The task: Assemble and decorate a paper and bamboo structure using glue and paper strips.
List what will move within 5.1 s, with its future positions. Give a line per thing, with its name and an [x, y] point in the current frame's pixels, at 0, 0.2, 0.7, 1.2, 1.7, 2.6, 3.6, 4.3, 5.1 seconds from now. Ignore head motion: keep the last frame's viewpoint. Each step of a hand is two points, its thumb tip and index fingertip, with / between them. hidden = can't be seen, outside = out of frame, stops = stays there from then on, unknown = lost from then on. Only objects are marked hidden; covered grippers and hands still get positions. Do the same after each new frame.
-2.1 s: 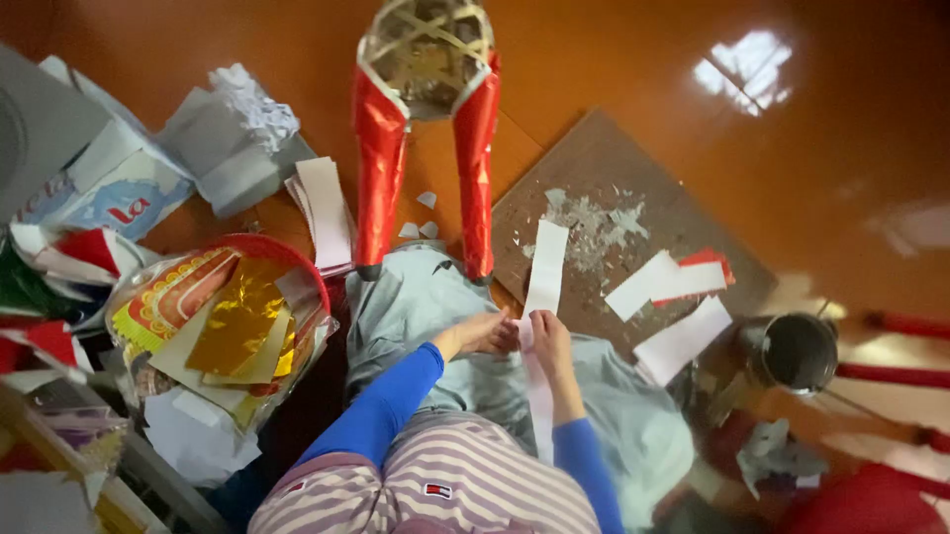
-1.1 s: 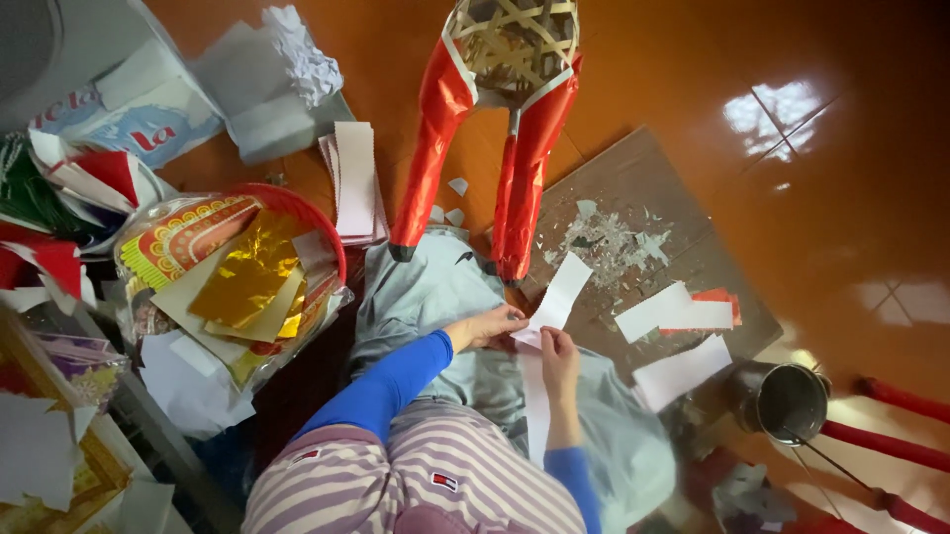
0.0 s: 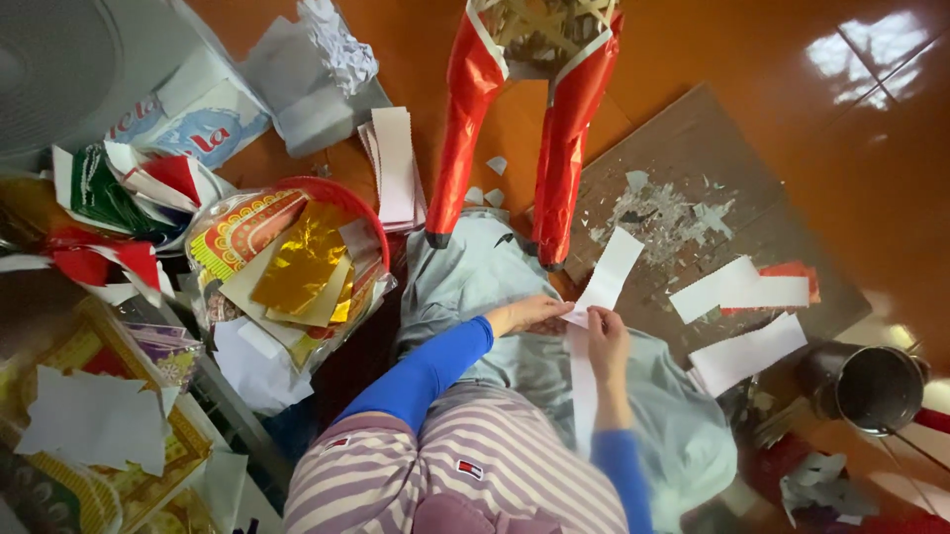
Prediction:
right hand: [593, 311]/[593, 308] [588, 311]/[586, 307] [594, 327]/[610, 306] [640, 342]/[663, 319] [654, 342]/[671, 330] [585, 326]/[609, 301] [594, 322]/[613, 301] [593, 328]/[610, 302] [594, 330]/[598, 311]

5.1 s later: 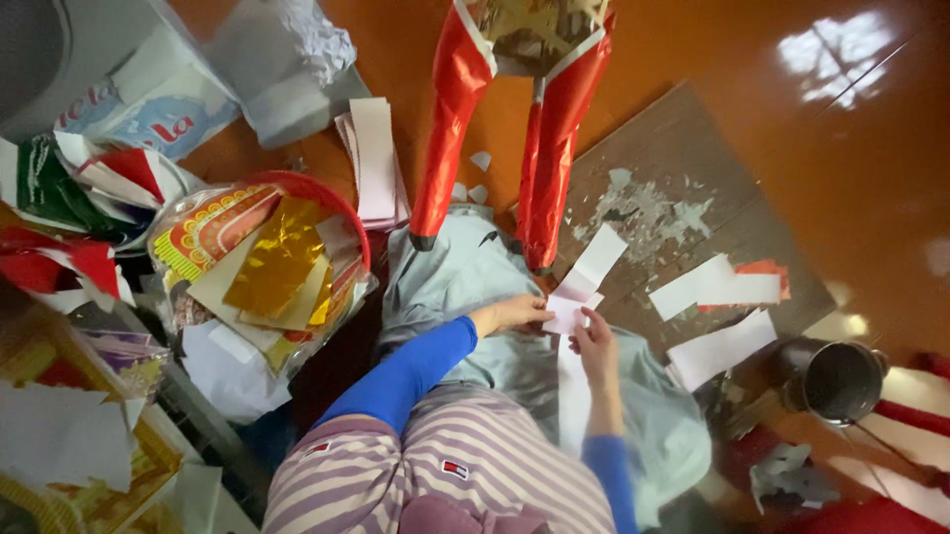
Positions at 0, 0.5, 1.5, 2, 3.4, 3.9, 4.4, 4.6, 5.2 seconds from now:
left hand: [557, 316]/[558, 320] [555, 319]/[551, 323] [552, 324]/[572, 309] [557, 305]/[558, 311] [553, 312]/[554, 289] stops
right hand: [576, 326]/[581, 307] [578, 327]/[584, 309] [578, 326]/[580, 309] [568, 325]/[561, 319] [566, 342]/[560, 337] [560, 346]/[554, 342] [563, 349]/[556, 343] [563, 348]/[558, 342] [572, 338]/[566, 332]

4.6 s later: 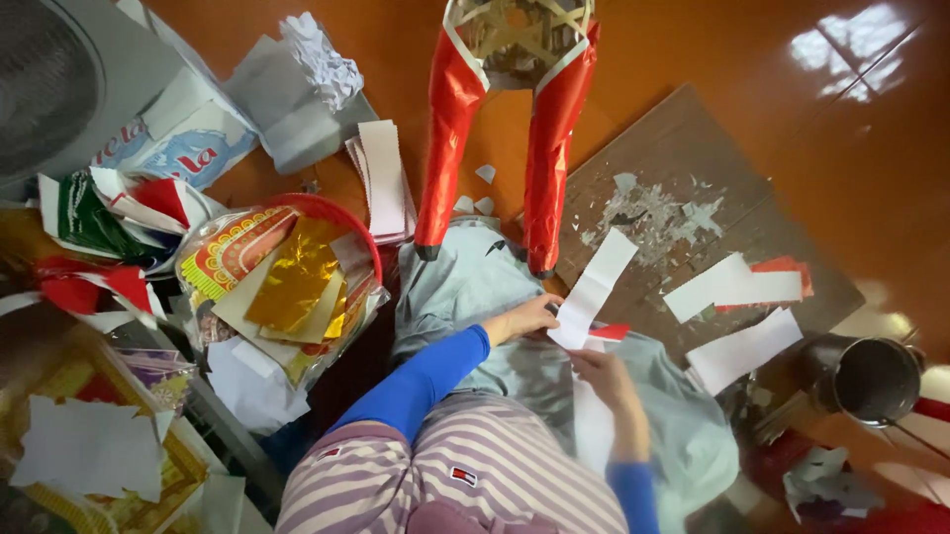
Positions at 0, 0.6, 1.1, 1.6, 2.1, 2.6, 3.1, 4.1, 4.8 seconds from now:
left hand: [559, 327]/[567, 306] [553, 320]/[565, 302] [563, 288]/[573, 327] [560, 323]/[571, 316] [561, 324]/[574, 309] [560, 329]/[570, 312] stops
right hand: [573, 359]/[567, 354] [581, 349]/[576, 343] [578, 341]/[573, 332] [553, 357]/[553, 332] [556, 359]/[554, 345] [559, 361]/[559, 342] [772, 370]/[771, 388] [817, 416]/[836, 415] [789, 427]/[810, 439]

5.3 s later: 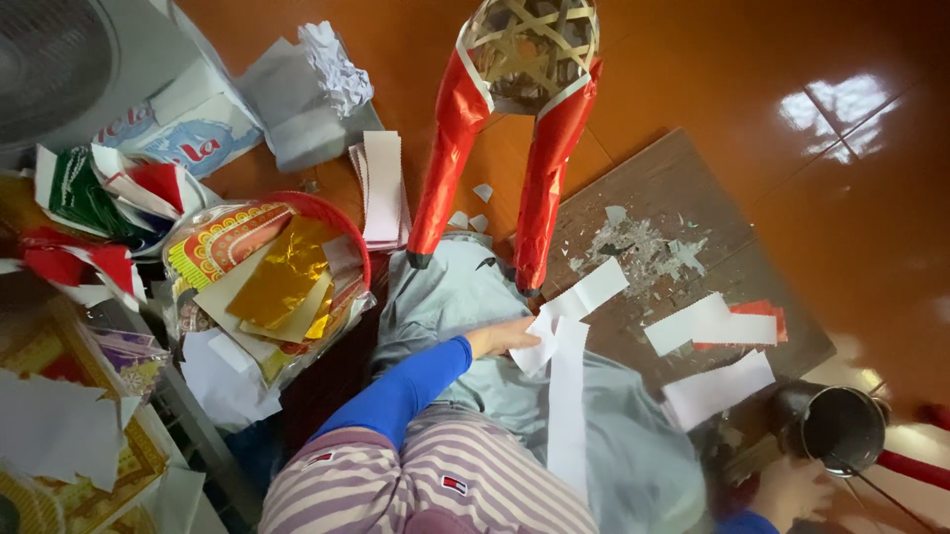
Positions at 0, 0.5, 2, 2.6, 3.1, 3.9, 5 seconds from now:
short white paper strip with red back: [570, 306] [569, 303] [586, 308] [551, 290] [546, 289] stops
thin glue brush: [888, 497] [888, 497] [888, 497] [871, 480] [854, 480] hidden hidden
left hand: [543, 343]/[553, 330] [544, 340]/[555, 329] [555, 337]/[559, 327] [519, 317]/[526, 309] [517, 317]/[528, 308] [524, 322]/[535, 311] [524, 325]/[533, 312]
right hand: [789, 451]/[823, 460] [749, 442]/[772, 442] [750, 425]/[744, 435] [870, 471]/[903, 463] [858, 503]/[864, 513] [745, 415]/[744, 411] [725, 417]/[735, 418]

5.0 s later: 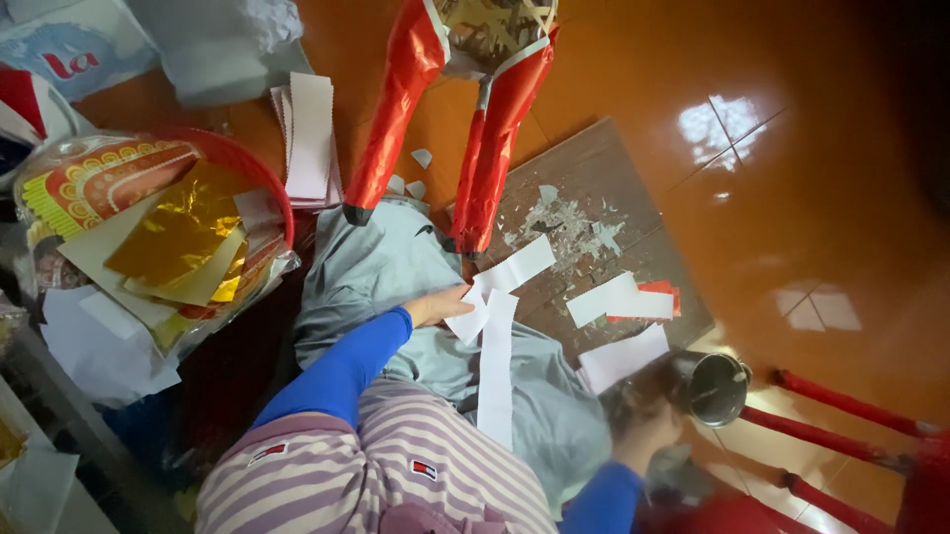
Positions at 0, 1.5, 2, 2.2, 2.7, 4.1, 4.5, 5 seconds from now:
short white paper strip with red back: [497, 282] [511, 283] [512, 280] [510, 280] [510, 282] [511, 282] [511, 281] [518, 276]
thin glue brush: hidden [690, 416] [686, 409] [685, 408] [681, 408] [692, 399] [690, 401] [672, 327]
left hand: [477, 310]/[485, 298] [487, 314]/[494, 303] [487, 313]/[496, 301] [486, 314]/[494, 304] [484, 314]/[493, 306] [485, 313]/[492, 304] [484, 314]/[491, 306] [500, 313]/[518, 297]
right hand: [652, 402]/[659, 403] [660, 419]/[663, 418] [659, 420]/[661, 418] [656, 420]/[658, 417] [652, 418]/[654, 416] [657, 411]/[657, 407] [655, 409]/[654, 406] [605, 362]/[600, 357]

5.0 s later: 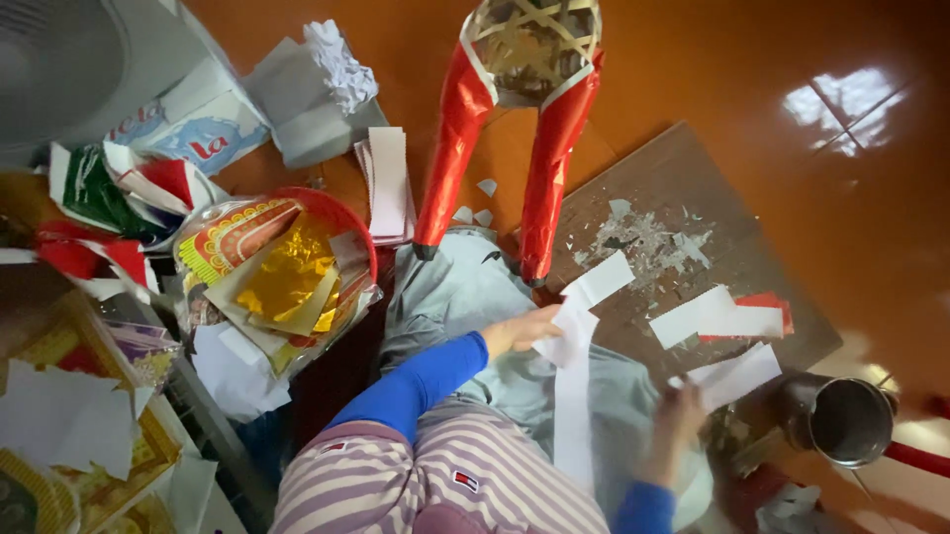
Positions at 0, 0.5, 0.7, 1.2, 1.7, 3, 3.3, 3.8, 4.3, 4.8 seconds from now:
short white paper strip with red back: [582, 297] [601, 317] [631, 281] [589, 273] [591, 281] [584, 326] [596, 323] [591, 328] [600, 319] [599, 312]
thin glue brush: [763, 343] [730, 257] [768, 248] [626, 254] [590, 314] [623, 284] [702, 333] [852, 425] hidden hidden
left hand: [565, 335]/[583, 318] [561, 348]/[576, 333] [570, 326]/[582, 314] [557, 324]/[566, 310] [557, 334]/[567, 334] [548, 362]/[560, 366] [560, 362]/[572, 365] [565, 366]/[576, 369] [581, 344]/[595, 349] [588, 312]/[595, 318]
right hand: [688, 383]/[681, 377] [661, 284]/[682, 267] [703, 278]/[722, 261] [628, 292]/[631, 278] [586, 363]/[597, 335] [620, 324]/[624, 302] [649, 355]/[660, 331] [837, 428]/[854, 423] [636, 391]/[629, 378] [610, 345]/[609, 336]

